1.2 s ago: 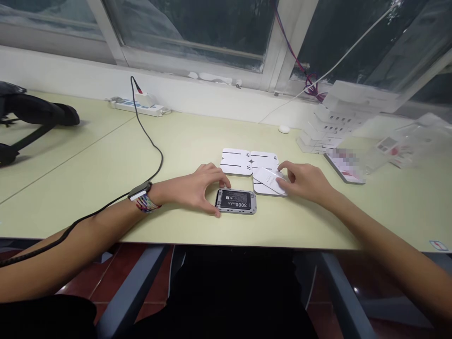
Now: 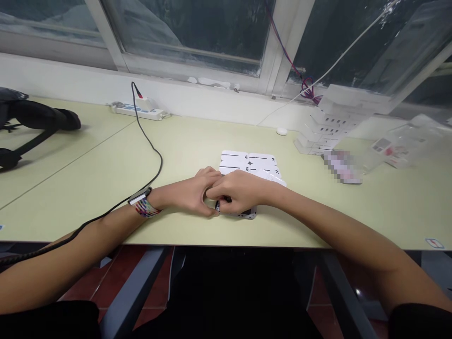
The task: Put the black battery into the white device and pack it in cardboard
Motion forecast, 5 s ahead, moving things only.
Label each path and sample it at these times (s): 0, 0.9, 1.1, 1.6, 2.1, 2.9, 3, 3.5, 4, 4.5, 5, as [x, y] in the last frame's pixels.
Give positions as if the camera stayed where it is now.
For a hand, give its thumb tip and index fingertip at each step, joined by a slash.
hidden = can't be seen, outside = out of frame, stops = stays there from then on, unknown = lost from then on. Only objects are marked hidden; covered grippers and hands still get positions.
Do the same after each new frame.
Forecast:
black battery: [229, 201] [258, 198] [260, 199] [266, 202] [265, 203] [266, 203] [265, 203] [261, 197] [241, 193] [236, 203] [232, 201]
right hand: [223, 204]/[228, 205] [268, 205]/[265, 192] [272, 208]/[268, 192] [278, 210]/[273, 193] [276, 212]/[273, 195] [277, 212]/[273, 195] [277, 212]/[272, 195] [270, 205]/[267, 182] [242, 202]/[231, 170] [233, 209]/[224, 205] [239, 214]/[223, 204]

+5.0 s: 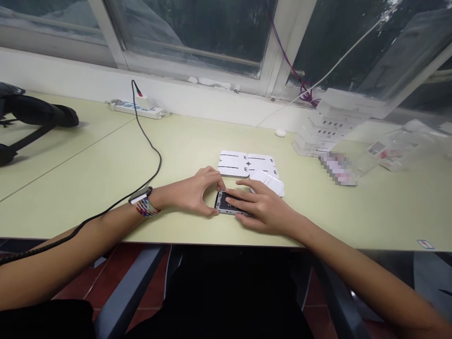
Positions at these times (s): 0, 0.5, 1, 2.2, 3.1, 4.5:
white back cover with stickers: [269, 182] [265, 182] [232, 195] [233, 202] [235, 207] hidden
left hand: [216, 213]/[222, 193] [215, 213]/[222, 194] [217, 215]/[222, 193] [220, 213]/[225, 196] [219, 216]/[222, 204] [219, 229]/[229, 203]
right hand: [236, 214]/[221, 204] [273, 196]/[266, 189] [243, 190]/[240, 191] [243, 194]/[239, 197] [241, 224]/[240, 201] [242, 222]/[237, 215]

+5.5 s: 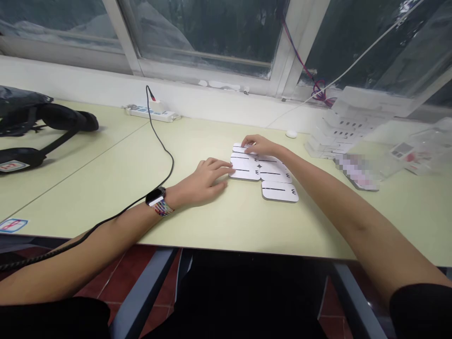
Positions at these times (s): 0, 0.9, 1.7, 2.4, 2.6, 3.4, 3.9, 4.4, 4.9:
white device with black stripe: [242, 149] [243, 157] stops
white device with black stripe: [245, 173] [243, 186] [242, 197] [238, 200] [240, 203] [239, 205] [237, 203] [239, 207] [238, 208]
left hand: [227, 182]/[237, 173] [232, 190]/[241, 180] [232, 206]/[239, 194] [231, 188]/[222, 196] [238, 205]/[246, 190] [242, 217]/[255, 184] [236, 215]/[255, 186] [239, 217]/[254, 189] [235, 219]/[255, 193]
right hand: [245, 153]/[243, 149] [249, 161]/[242, 157] [251, 160]/[245, 162] [257, 210]/[249, 203] [257, 213]/[249, 205] [256, 208]/[256, 209] [254, 203]/[251, 210] [255, 213]/[250, 208] [255, 212]/[256, 211]

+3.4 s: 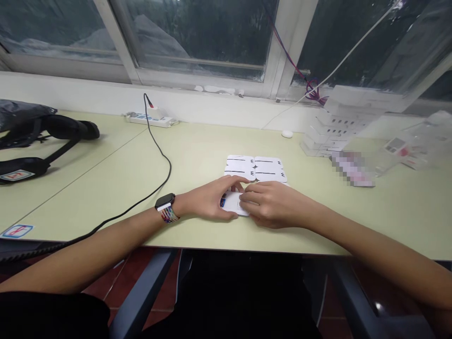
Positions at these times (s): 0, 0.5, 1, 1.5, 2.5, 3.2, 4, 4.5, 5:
white back cover with stickers: [234, 202] [233, 200] [236, 204] [234, 205] [277, 183] [272, 185] stops
black battery: hidden hidden hidden hidden [238, 204] [233, 200] [233, 203] [243, 202] [260, 203]
left hand: [238, 217]/[250, 184] [232, 216]/[250, 187] [235, 217]/[249, 189] [231, 220]/[250, 193] [223, 217]/[236, 185] [225, 216]/[237, 181] [226, 217]/[236, 181] [227, 218]/[240, 177] [227, 219]/[238, 183]
right hand: [252, 207]/[252, 209] [250, 203]/[247, 210] [251, 213]/[246, 208] [251, 212]/[252, 211] [290, 185]/[284, 177] [228, 202]/[231, 208] [229, 205]/[234, 204] [236, 198]/[241, 198] [263, 210]/[268, 198]

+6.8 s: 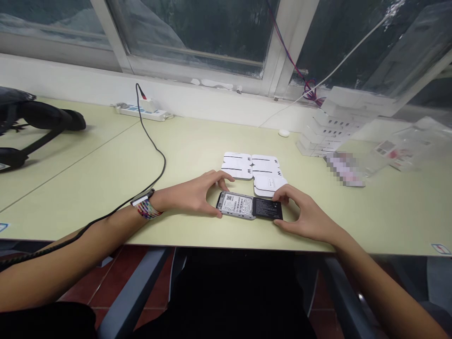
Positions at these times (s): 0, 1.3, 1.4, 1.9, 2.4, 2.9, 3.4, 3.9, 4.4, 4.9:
white back cover with stickers: [270, 183] [270, 183] [270, 183] [270, 183] [270, 183] [247, 198] [237, 203] stops
black battery: [268, 209] [237, 196] [237, 199] [232, 205] [237, 204] [237, 204] hidden hidden hidden hidden
left hand: [224, 217]/[235, 183] [225, 216]/[235, 182] [226, 216]/[237, 180] [226, 217]/[236, 176] [225, 218]/[235, 182] [224, 217]/[235, 180] [224, 218]/[237, 193] [227, 212]/[239, 195] [227, 211]/[232, 198] [226, 205]/[230, 196]
right hand: [278, 218]/[277, 204] [236, 205]/[226, 190] [235, 205]/[223, 194] [237, 219]/[222, 202] [275, 192]/[269, 179] [254, 193]/[249, 192] [244, 199]/[242, 196] [241, 199]/[240, 198] [242, 197]/[242, 201] [245, 210]/[251, 204]

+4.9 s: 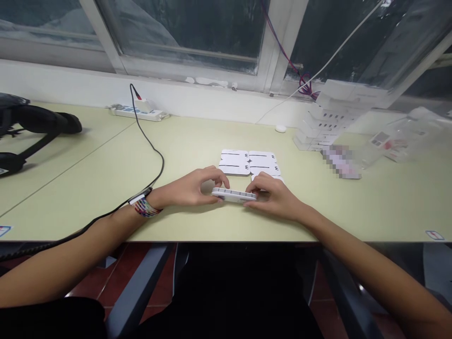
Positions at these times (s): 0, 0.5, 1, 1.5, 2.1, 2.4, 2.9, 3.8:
white device with black stripe: [234, 194] [237, 193] [233, 203] [241, 141] [235, 149] [235, 152] stops
white device with black stripe: [234, 168] [234, 168] [234, 168] [234, 168] [234, 172] [235, 177] [233, 184] [227, 188]
left hand: [224, 201]/[228, 192] [227, 197]/[235, 197] [225, 214]/[233, 202] [222, 174]/[227, 158] [225, 173]/[230, 163] [223, 181]/[229, 169] [224, 188]/[229, 176] [218, 183]/[222, 184]
right hand: [244, 205]/[249, 199] [245, 200]/[254, 201] [242, 217]/[244, 205] [246, 146]/[247, 142] [244, 151]/[240, 149] [245, 155]/[241, 154] [246, 158]/[242, 157] [246, 183]/[240, 175]

